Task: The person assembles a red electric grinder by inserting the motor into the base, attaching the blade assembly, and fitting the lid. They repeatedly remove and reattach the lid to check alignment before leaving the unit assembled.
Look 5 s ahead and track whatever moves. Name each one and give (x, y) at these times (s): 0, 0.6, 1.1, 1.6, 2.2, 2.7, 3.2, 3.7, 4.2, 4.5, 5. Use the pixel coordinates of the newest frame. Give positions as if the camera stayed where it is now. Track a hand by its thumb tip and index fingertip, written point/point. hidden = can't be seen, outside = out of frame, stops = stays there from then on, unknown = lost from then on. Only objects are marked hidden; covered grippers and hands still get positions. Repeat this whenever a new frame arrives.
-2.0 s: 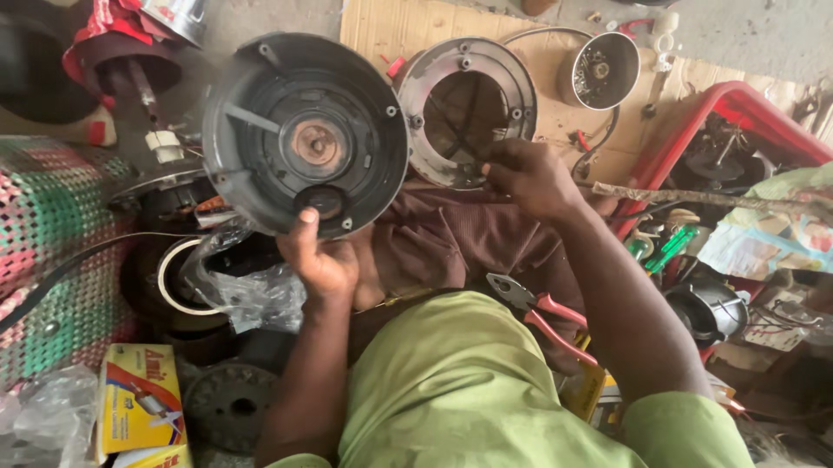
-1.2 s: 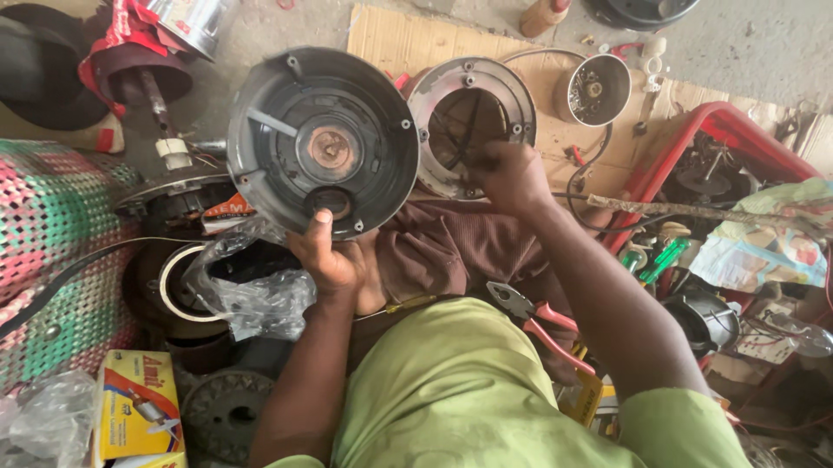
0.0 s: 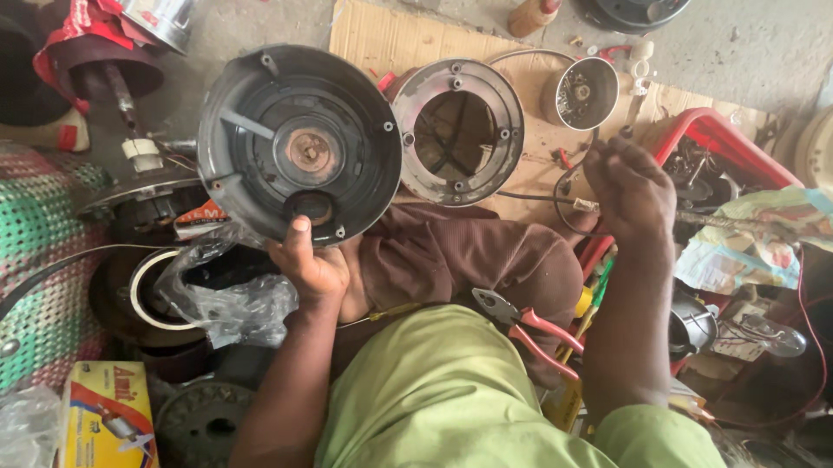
black grinder lid with red rim: (299, 146) (327, 153) (349, 153) (483, 163) (731, 175) (734, 162) (754, 159) (828, 63) (824, 73) (785, 87) (816, 77)
black rubber ring: (310, 208) (333, 213) (349, 213) (409, 193) hidden hidden (647, 173) stops
left hand: (302, 224)/(296, 204) (362, 228)/(327, 227) (361, 239)/(346, 230) (424, 250)/(410, 180) (424, 212)/(409, 162) (364, 228)/(346, 212) (358, 232)/(342, 215) (329, 226)/(320, 219) (323, 238)/(314, 232) (330, 235)/(319, 229) (342, 216)/(328, 203)
right hand: (616, 164)/(617, 146) (451, 149)/(444, 133) (444, 140)/(447, 134) (612, 217)/(540, 151) (692, 236)/(742, 198) (669, 207)/(762, 182) (685, 214)/(802, 182) (760, 125)/outside (749, 129)/outside (743, 137)/outside (809, 167)/(823, 137)

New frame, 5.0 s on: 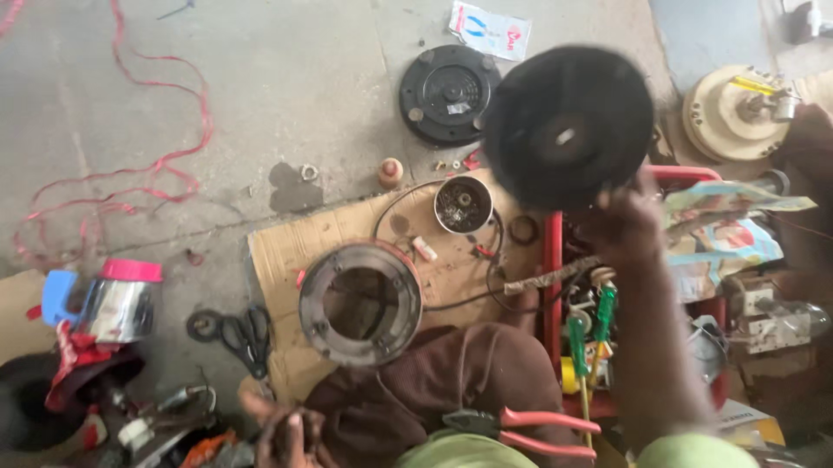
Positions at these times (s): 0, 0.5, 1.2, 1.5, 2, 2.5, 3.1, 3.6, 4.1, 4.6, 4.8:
black grinder lid with red rim: (569, 127) (453, 246) (598, 242) (596, 246) (664, 201) (502, 283) (171, 320) (211, 325) (212, 327) (225, 341) (225, 341)
grey metal electric motor: (703, 348) (703, 348) (703, 348) (703, 348) (703, 348) (703, 348) (703, 348) (699, 356) (705, 358) (790, 394) (690, 368)
left hand: (295, 393)/(285, 383) (391, 447)/(304, 379) (542, 260)/(463, 134) (571, 246)/(546, 192) (610, 240)/(516, 142) (489, 305)/(465, 236) (188, 328)/(183, 307) (232, 317)/(227, 303) (230, 322)/(226, 310) (229, 321)/(212, 301) (386, 362)/(367, 324)
right hand: (609, 189)/(611, 158) (554, 292)/(499, 258) (817, 246)/(667, 197) (818, 273)/(723, 198) (701, 236)/(770, 183) (523, 313)/(590, 233) (680, 360)/(709, 384) (633, 338)/(688, 388) (653, 349)/(688, 364) (730, 415)/(743, 398) (652, 388)/(672, 348)

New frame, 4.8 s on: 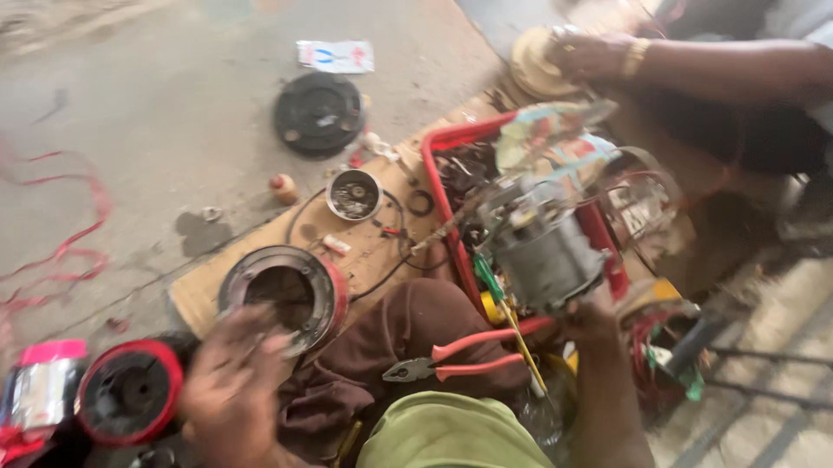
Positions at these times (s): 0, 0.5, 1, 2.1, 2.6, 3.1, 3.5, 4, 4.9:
grey metal electric motor: (541, 254) (411, 342) (415, 366) (366, 327) (400, 293) (461, 280) (521, 199) (507, 190) (326, 266)
left hand: (274, 330)/(254, 307) (394, 384)/(385, 268) (311, 410)/(318, 388) (403, 367)/(374, 301) (414, 334)/(389, 282) (420, 343)/(393, 287) (387, 260)/(393, 244) (399, 238)/(405, 218) (330, 299)/(323, 290)
right hand: (557, 300)/(562, 262) (461, 349)/(431, 286) (512, 365)/(465, 291) (487, 318)/(430, 204) (502, 265)/(462, 198) (579, 244)/(531, 182) (640, 171)/(605, 117) (611, 160)/(569, 116) (321, 274)/(324, 219)

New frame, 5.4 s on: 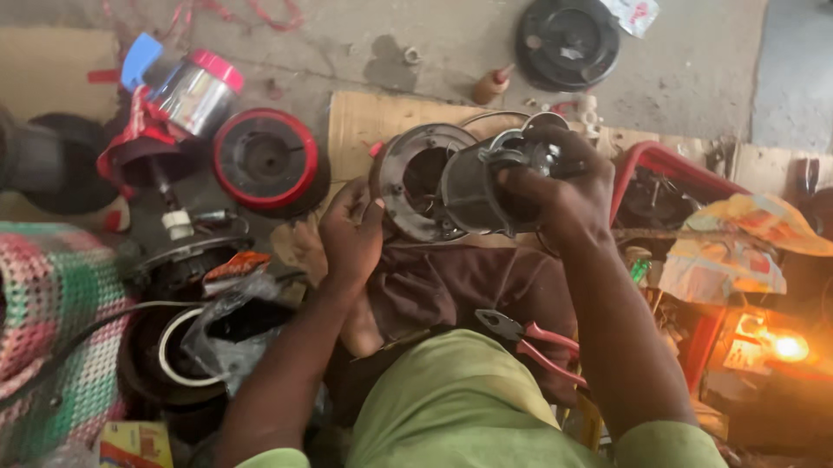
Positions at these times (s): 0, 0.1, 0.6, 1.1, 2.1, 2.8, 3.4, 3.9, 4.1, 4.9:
grey metal electric motor: (497, 185) (487, 179) (467, 178) (447, 172) (457, 173) (448, 177) stops
red grinder base with grey rim: (424, 182) (422, 180) (421, 180) (427, 181) (434, 180) stops
left hand: (380, 200)/(363, 178) (381, 201)/(366, 186) (406, 194)/(395, 178) (430, 209)/(394, 182) stops
right hand: (510, 179)/(521, 137) (497, 172)/(505, 130) (474, 173)/(471, 125) (445, 150)/(442, 112) (472, 169)/(480, 136) (452, 179)/(453, 136) (458, 179)/(462, 143) (450, 188)/(454, 154) (449, 194)/(449, 164) (451, 200)/(441, 171)

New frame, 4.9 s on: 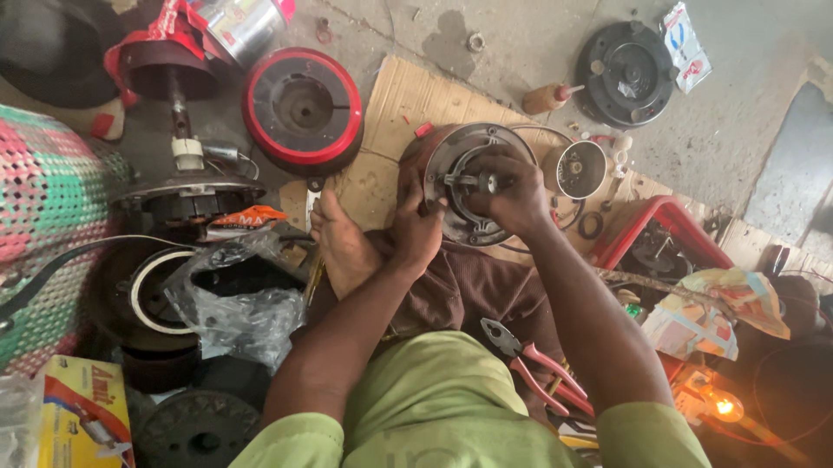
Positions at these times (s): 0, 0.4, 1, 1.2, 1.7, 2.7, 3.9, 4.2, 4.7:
grey metal electric motor: (482, 185) (482, 186) (480, 187) (480, 187) (465, 190) (512, 184) (485, 192) stops
red grinder base with grey rim: (471, 183) (471, 183) (472, 185) (465, 186) (455, 190) (476, 187) (448, 200) (434, 204) (450, 198)
black rubber ring: (591, 225) (591, 225) (591, 225) (591, 225) (591, 225) hidden (564, 226) (551, 231) (567, 222)
left hand: (444, 201)/(415, 167) (445, 199)/(414, 167) (438, 198)/(426, 175) (385, 172)/(394, 172) (376, 166)/(391, 178) (455, 213)/(415, 173) (369, 249)/(397, 223) (371, 229)/(373, 209) (385, 254)/(400, 224)
right hand: (474, 202)/(472, 172) (472, 203)/(470, 174) (631, 168)/(627, 158) (524, 209)/(509, 202) (496, 222)/(487, 199) (512, 180)/(521, 131) (551, 228)/(553, 228) (536, 237)/(540, 233) (580, 234)/(575, 220)

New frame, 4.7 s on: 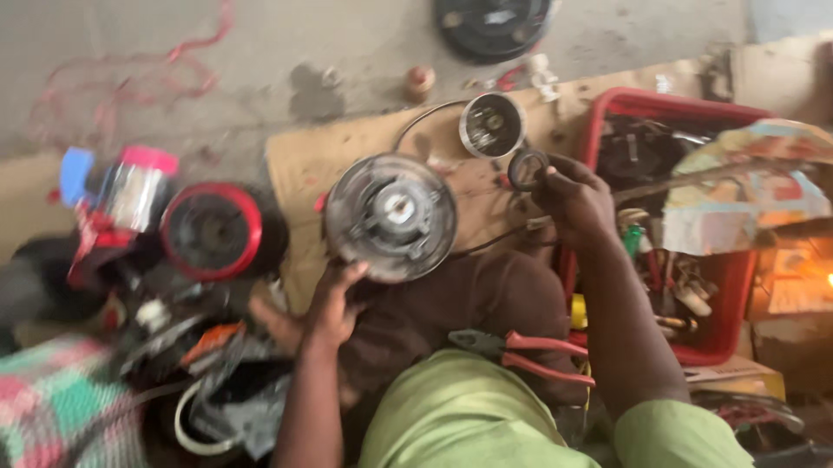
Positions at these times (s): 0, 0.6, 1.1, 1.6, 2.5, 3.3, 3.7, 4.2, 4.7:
black grinder lid with red rim: (219, 231) (219, 231) (219, 231) (219, 231) (219, 231) (223, 221) (227, 221) (198, 211) (284, 259)
black rubber ring: (527, 170) (402, 197) (406, 192) (403, 193) (397, 193) (362, 207) stops
left hand: (372, 292)/(371, 259) (373, 249)/(366, 225) (375, 246)/(371, 223) (373, 246)/(371, 222) (371, 242)/(370, 229) (232, 204)/(254, 222) (240, 216)/(251, 212) (209, 238)/(221, 222) (329, 213)/(278, 178)
right hand: (554, 172)/(545, 159) (421, 215)/(430, 165) (421, 218)/(426, 161) (419, 214)/(425, 163) (419, 225)/(432, 155) (424, 224)/(426, 168) (459, 205)/(462, 161) (508, 179)/(511, 149) (375, 218)/(408, 116)

